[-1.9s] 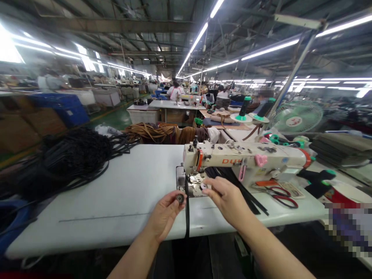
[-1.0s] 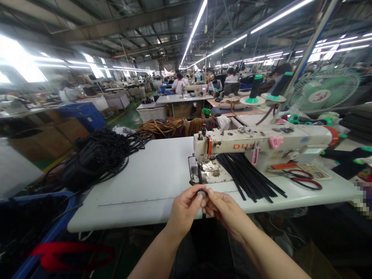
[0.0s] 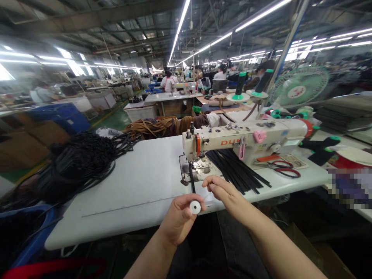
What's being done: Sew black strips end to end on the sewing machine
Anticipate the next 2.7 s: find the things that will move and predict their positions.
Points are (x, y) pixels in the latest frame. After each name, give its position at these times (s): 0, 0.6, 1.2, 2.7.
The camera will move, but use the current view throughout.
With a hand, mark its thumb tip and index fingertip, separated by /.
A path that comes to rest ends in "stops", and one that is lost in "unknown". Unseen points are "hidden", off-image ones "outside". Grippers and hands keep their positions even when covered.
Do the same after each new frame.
small metal bobbin: (195, 207) (195, 244) (190, 230) (190, 186)
left hand: (190, 211)/(202, 202) (185, 249)/(202, 244) (187, 225)/(198, 229) (188, 185)/(193, 182)
right hand: (210, 183)/(204, 187) (234, 147)/(231, 146) (235, 126)/(229, 126) (266, 132)/(266, 128)

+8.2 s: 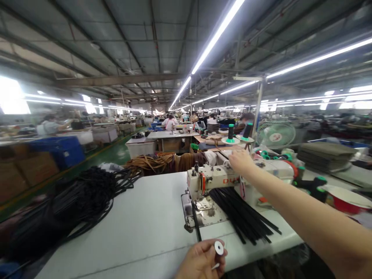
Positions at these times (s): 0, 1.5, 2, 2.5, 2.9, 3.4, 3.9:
small metal bobbin: (219, 248) hidden hidden (212, 261) (201, 204) (202, 201) (195, 225)
pink thread snips: (242, 188) (250, 184) (236, 173) (228, 197) (218, 225) (209, 236) (231, 243)
right hand: (229, 163)/(232, 161) (248, 184)/(247, 189) (239, 174)/(241, 178) (231, 199)/(231, 207) (220, 226)/(228, 240) (211, 237)/(218, 247) (221, 241)/(230, 258)

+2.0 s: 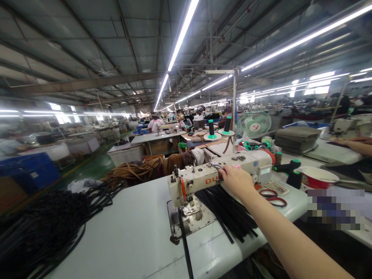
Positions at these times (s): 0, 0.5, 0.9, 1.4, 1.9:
small metal bobbin: hidden (197, 274) (182, 211) (183, 208) (175, 239)
pink thread snips: (219, 168) (212, 196) (204, 228) (195, 243) (217, 246)
right hand: (221, 169)/(224, 173) (214, 198)/(216, 206) (205, 229)/(215, 243) (197, 243)/(205, 253) (206, 248)/(216, 264)

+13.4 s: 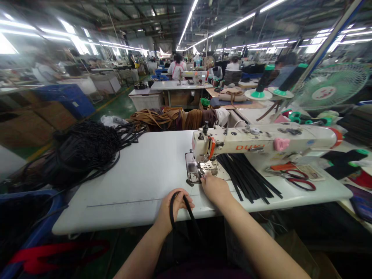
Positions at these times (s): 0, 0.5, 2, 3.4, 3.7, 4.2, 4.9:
pink thread snips: (202, 175) (195, 171) (188, 204) (189, 217) (183, 222) (200, 207) (191, 207)
long black strip: (179, 193) (178, 194) (171, 192) (167, 193) (168, 194) stops
left hand: (182, 191)/(186, 194) (181, 191)/(185, 194) (180, 189)/(183, 195) (176, 192)/(179, 199) stops
right hand: (203, 178)/(206, 179) (197, 175)/(198, 174) (192, 204)/(194, 211) (192, 206)/(181, 209) (186, 211)/(184, 209) (193, 205)/(193, 204) (191, 203)/(197, 214)

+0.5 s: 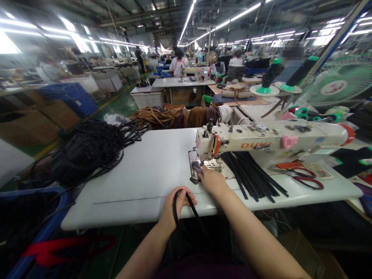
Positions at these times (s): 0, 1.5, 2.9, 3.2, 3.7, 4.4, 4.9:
pink thread snips: (199, 169) (192, 202) (194, 215) (188, 220) (204, 205) (196, 205) hidden
long black strip: (182, 191) (175, 190) (171, 191) (173, 192) (173, 190) (174, 190) (180, 188)
left hand: (185, 189)/(189, 192) (184, 187)/(187, 193) (180, 190)/(184, 197) (183, 190)/(186, 197) (181, 189)/(184, 197) (181, 189)/(184, 197) (191, 186)/(194, 193)
right hand: (201, 173)/(202, 171) (196, 202)/(198, 209) (196, 204)/(186, 206) (191, 209)/(188, 206) (198, 203)/(197, 202) (196, 201)/(202, 212) (204, 209)/(192, 210)

